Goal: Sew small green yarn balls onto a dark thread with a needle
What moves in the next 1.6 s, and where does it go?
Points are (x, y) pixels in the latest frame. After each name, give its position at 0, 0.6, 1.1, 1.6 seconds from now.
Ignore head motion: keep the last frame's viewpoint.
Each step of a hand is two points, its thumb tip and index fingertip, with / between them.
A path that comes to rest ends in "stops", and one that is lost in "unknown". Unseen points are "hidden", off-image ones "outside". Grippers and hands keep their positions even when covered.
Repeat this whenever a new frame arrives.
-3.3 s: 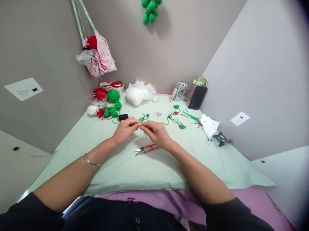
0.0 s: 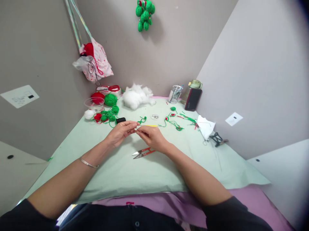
needle with dark thread: (146, 121) (141, 127) (142, 125) (148, 118)
left hand: (138, 124)/(139, 126) (141, 131)/(136, 131) (134, 121)/(130, 119) (138, 124)/(135, 129)
right hand: (139, 132)/(139, 136) (141, 128)/(145, 134) (142, 125)/(145, 130) (146, 122)/(147, 127)

